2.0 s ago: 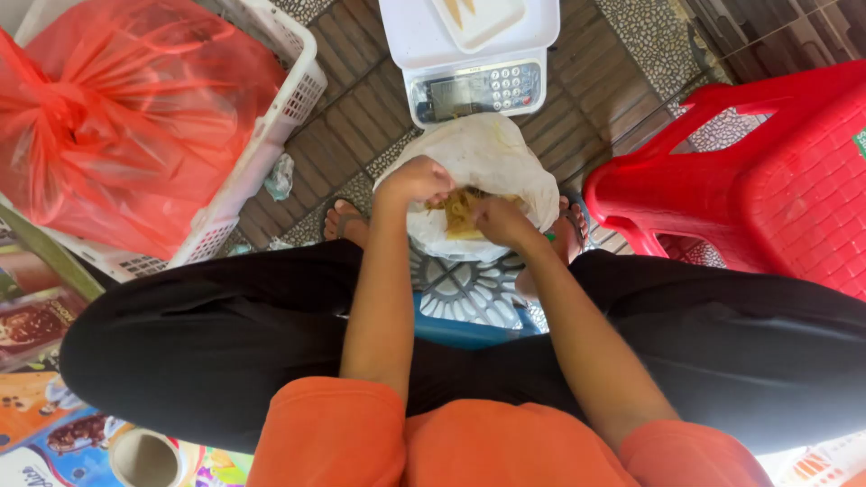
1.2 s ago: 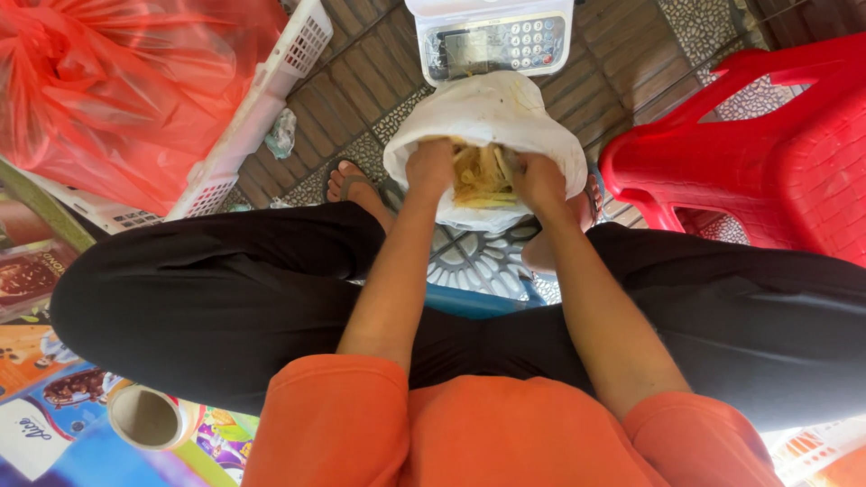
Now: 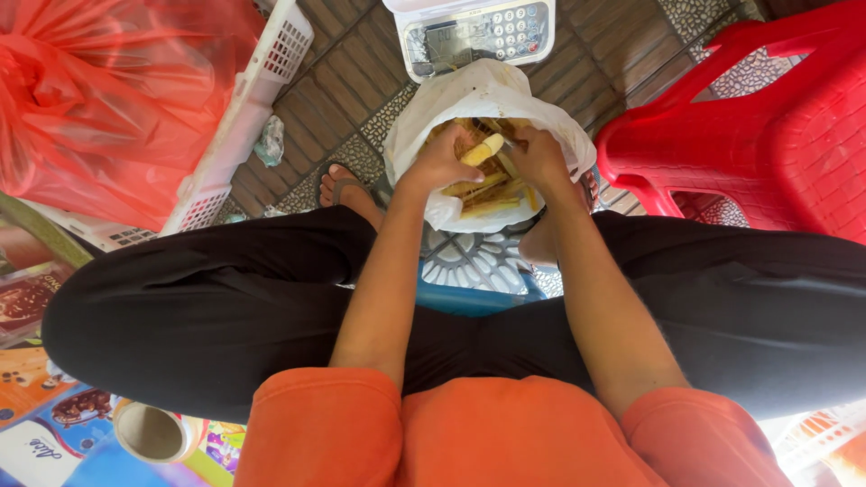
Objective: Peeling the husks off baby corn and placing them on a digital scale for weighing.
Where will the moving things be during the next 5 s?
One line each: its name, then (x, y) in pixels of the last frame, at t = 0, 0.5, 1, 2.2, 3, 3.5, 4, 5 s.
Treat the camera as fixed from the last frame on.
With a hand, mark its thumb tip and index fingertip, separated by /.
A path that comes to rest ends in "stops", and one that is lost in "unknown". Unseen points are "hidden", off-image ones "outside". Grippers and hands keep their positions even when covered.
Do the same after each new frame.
green and clear utility knife: hidden hidden hidden (528, 157) (528, 157) (523, 154) (498, 152) (524, 168)
baby corn cob: (482, 150) (486, 175) (515, 139) (717, 90) hidden hidden hidden hidden
left hand: (480, 180)/(468, 144) (505, 142)/(487, 154) (488, 132)/(476, 141) (484, 191)/(476, 164) (483, 180)/(470, 147) (441, 153)/(437, 156) (437, 155)/(426, 142) (435, 169)/(436, 169)
right hand: (514, 152)/(514, 136) (498, 140)/(506, 132) (538, 102)/(533, 85) (733, 52)/(742, 44) (773, 84)/(766, 81) (540, 173)/(535, 157) (507, 169)/(508, 145) (493, 176)/(485, 152)

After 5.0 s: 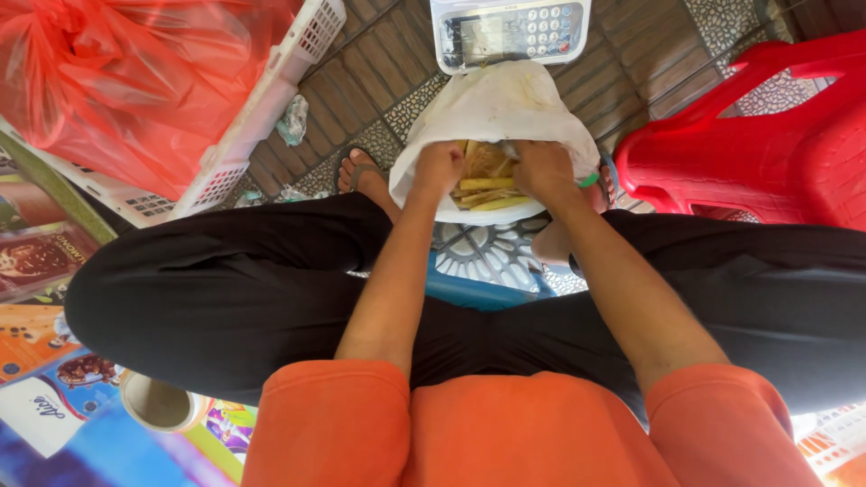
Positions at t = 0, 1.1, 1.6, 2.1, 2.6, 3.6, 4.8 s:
green and clear utility knife: (548, 165) (528, 136) (547, 123) (561, 161) (601, 174) (555, 187) (562, 209)
left hand: (459, 159)/(459, 159) (451, 130)/(446, 136) (462, 148)/(466, 136) (496, 175)/(506, 165) (498, 125)/(494, 107) (509, 129)/(506, 97) (490, 130)/(502, 99)
right hand: (518, 171)/(512, 145) (525, 145)/(515, 123) (537, 141)/(526, 107) (537, 112)/(512, 105) (596, 114)/(605, 65) (532, 147)/(525, 107) (530, 146)/(530, 127)

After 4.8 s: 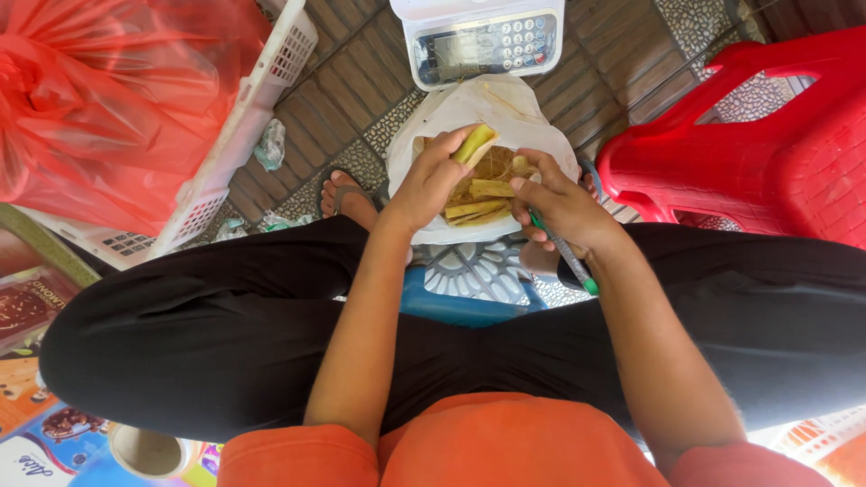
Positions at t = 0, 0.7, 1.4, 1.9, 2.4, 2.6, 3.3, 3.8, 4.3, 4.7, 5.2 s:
green and clear utility knife: (552, 233) (524, 203) (531, 216) (529, 196) (530, 194) (525, 196) (528, 195) (528, 187) (524, 218) (515, 225) (509, 228)
baby corn with pale green husk: (471, 147) (479, 152) (455, 138) (495, 156) (498, 172) (496, 161) (512, 175) (493, 169) (462, 160) stops
left hand: (473, 165)/(484, 133) (471, 150)/(477, 114) (448, 131)/(451, 109) (482, 147)/(484, 144) (486, 152)/(486, 149) (475, 146)/(472, 149) (469, 141)/(472, 147) (489, 155)/(487, 145) (462, 146)/(478, 156) (450, 150)/(466, 164) (456, 153)/(465, 176)
right hand: (515, 179)/(513, 158) (526, 163)/(503, 124) (520, 167)/(506, 146) (487, 170)/(499, 161) (483, 185)/(512, 178) (491, 179)/(500, 169) (507, 163)/(505, 148) (497, 171)/(507, 150) (513, 175)/(501, 126) (498, 189)/(491, 134) (492, 192)/(489, 140)

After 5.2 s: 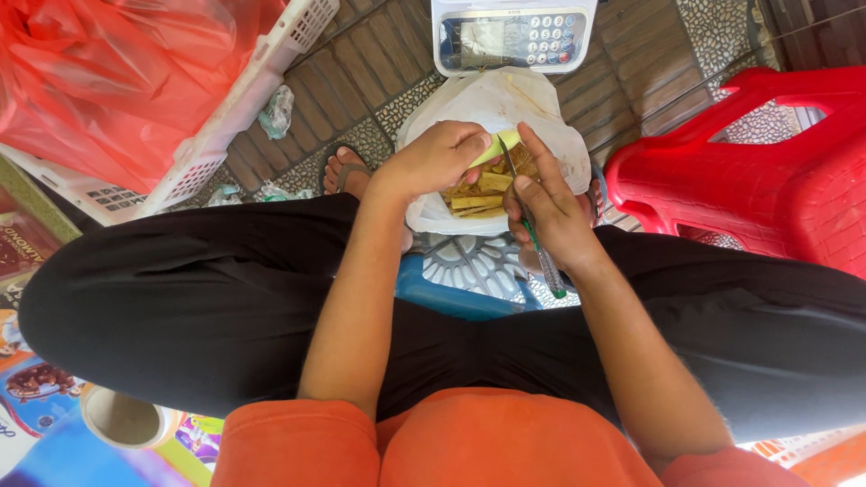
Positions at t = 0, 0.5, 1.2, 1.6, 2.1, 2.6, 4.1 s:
green and clear utility knife: (530, 223) (527, 218) (536, 209) (536, 210) (536, 210) (538, 207) (595, 203)
baby corn with pale green husk: (487, 149) (498, 142) (509, 131) (508, 130) (509, 131) (515, 124) (532, 96)
left hand: (486, 140)/(490, 165) (496, 145)/(504, 147) (510, 140)/(516, 120) (511, 137)/(508, 128) (508, 143)/(509, 123) (511, 134)/(520, 112) (536, 78)/(537, 52)
right hand: (519, 184)/(520, 131) (521, 178)/(529, 126) (535, 163)/(541, 119) (534, 165)/(541, 118) (535, 164)/(542, 116) (537, 158)/(550, 108) (596, 134)/(583, 94)

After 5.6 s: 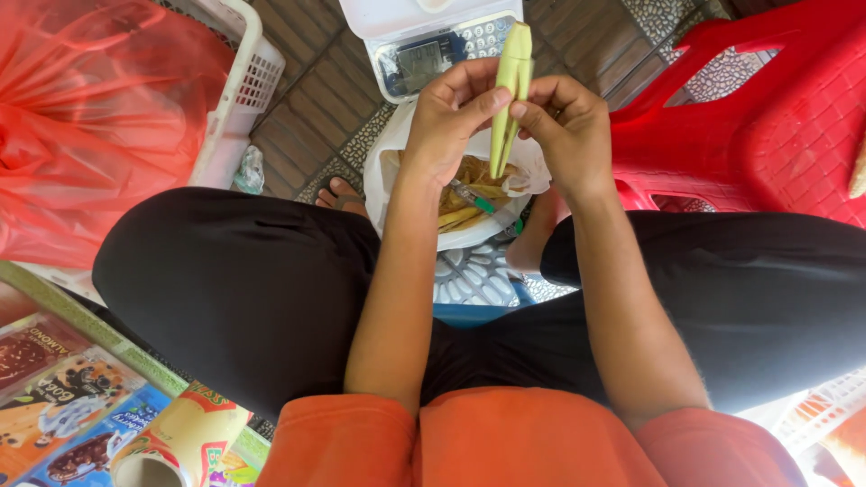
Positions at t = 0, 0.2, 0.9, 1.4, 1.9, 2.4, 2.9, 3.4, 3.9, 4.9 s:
baby corn with pale green husk: (510, 97) (512, 92) (490, 104) (458, 103) (524, 93) (539, 85) (541, 79) (533, 90) (529, 84) (524, 83)
left hand: (503, 92)/(506, 65) (494, 86)/(502, 65) (485, 81)/(490, 58) (466, 71)/(454, 48) (528, 117)/(517, 78) (518, 129)/(502, 146) (480, 180)/(459, 160) (520, 119)/(517, 117) (507, 103)/(518, 95) (527, 127)/(523, 114)
right hand: (515, 105)/(518, 95) (532, 94)/(532, 85) (517, 115)/(517, 85) (483, 180)/(474, 156) (524, 96)/(527, 88) (556, 74)/(561, 78) (551, 76)/(550, 75) (539, 86)/(543, 87) (544, 83)/(532, 77) (537, 90)/(535, 89)

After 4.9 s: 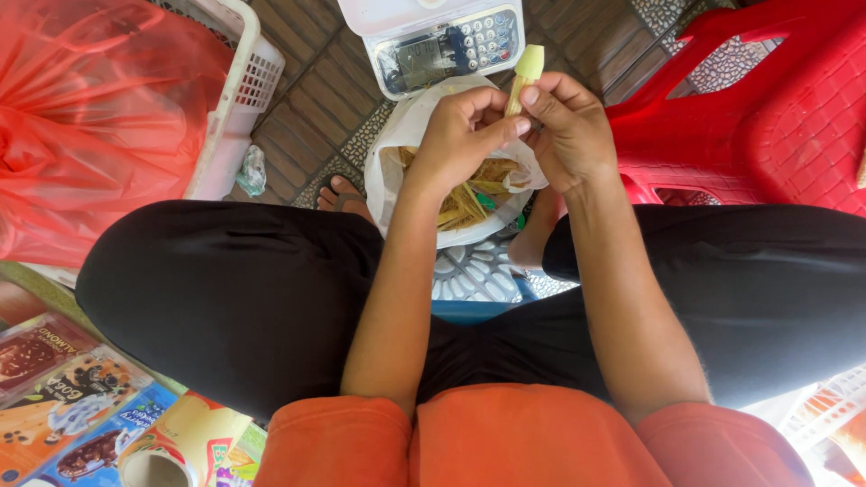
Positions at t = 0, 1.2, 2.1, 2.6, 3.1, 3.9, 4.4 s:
green and clear utility knife: (484, 202) (484, 202) (484, 202) (484, 202) (478, 198) (521, 148) (466, 159)
baby corn with pale green husk: (522, 81) (455, 81) (492, 123) (406, 90) (428, 113) (415, 103) (442, 109)
left hand: (525, 125)/(522, 112) (440, 73)/(449, 54) (481, 125)/(488, 72) (393, 75)/(421, 79) (420, 107)/(438, 97) (406, 93)/(424, 80) (429, 110)/(437, 99)
right hand: (535, 87)/(533, 86) (500, 112)/(502, 112) (523, 95)/(519, 95) (484, 145)/(478, 139) (492, 204)/(492, 189) (508, 150)/(502, 89) (465, 175)/(462, 92)

